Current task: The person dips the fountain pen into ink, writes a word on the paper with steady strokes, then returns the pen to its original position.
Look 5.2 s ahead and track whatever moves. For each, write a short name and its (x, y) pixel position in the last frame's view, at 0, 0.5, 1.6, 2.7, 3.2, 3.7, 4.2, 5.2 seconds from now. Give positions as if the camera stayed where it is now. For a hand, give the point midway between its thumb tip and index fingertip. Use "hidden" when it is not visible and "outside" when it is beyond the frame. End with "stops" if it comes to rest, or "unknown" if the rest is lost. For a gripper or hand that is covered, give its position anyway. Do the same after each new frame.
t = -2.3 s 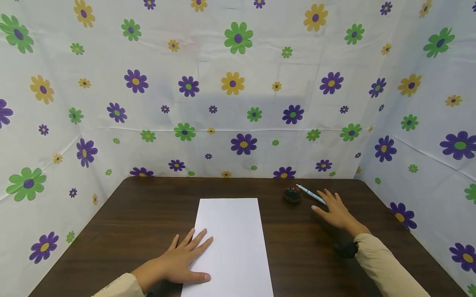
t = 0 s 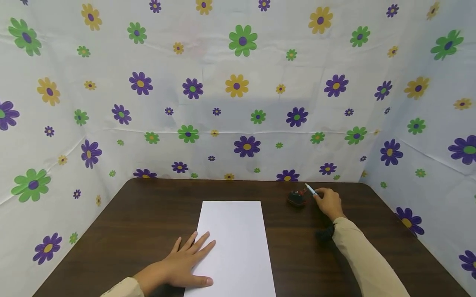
right hand: (317, 195) (315, 190) (311, 191) (305, 195) (306, 195) (303, 196) stops

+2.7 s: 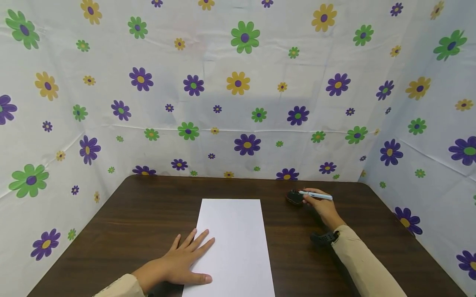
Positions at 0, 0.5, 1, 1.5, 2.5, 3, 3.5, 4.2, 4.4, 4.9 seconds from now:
light blue fountain pen: (316, 195) (317, 195) (315, 194) (313, 193) (312, 193) (313, 194) (312, 194) (295, 192) (278, 197) (242, 213)
right hand: (305, 194) (306, 194) (303, 195) (304, 196) (303, 197) (304, 197) (304, 197) (283, 195) (265, 201) (231, 222)

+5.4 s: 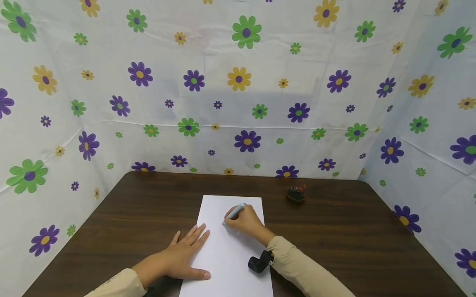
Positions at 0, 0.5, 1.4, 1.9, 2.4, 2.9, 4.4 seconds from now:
light blue fountain pen: (234, 213) (233, 213) (246, 212) (254, 211) (255, 208) (247, 207) (245, 216)
right hand: (225, 222) (224, 222) (238, 222) (246, 221) (245, 217) (237, 215) (236, 223)

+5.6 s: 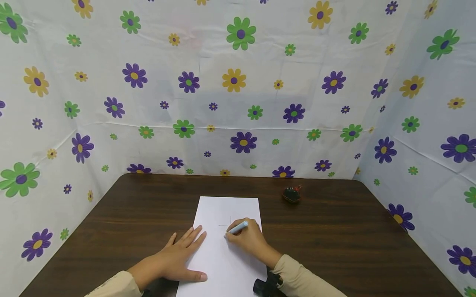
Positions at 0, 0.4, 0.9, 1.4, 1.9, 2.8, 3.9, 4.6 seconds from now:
light blue fountain pen: (237, 229) (231, 234) (230, 235) (243, 219) (242, 220) (246, 224) (253, 232) (252, 231)
right hand: (227, 237) (221, 243) (219, 244) (232, 228) (233, 229) (238, 236) (245, 244) (245, 243)

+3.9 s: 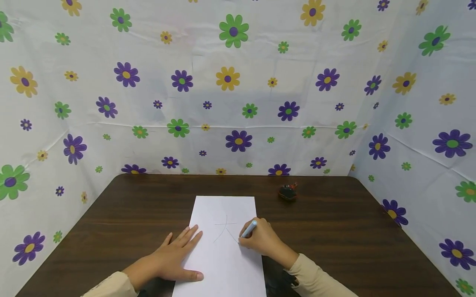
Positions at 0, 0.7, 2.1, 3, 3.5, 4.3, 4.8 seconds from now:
light blue fountain pen: (248, 230) (248, 229) (287, 206) (301, 207) (311, 200) (305, 190) (303, 190)
right hand: (240, 243) (241, 242) (280, 200) (299, 200) (310, 196) (306, 190) (304, 189)

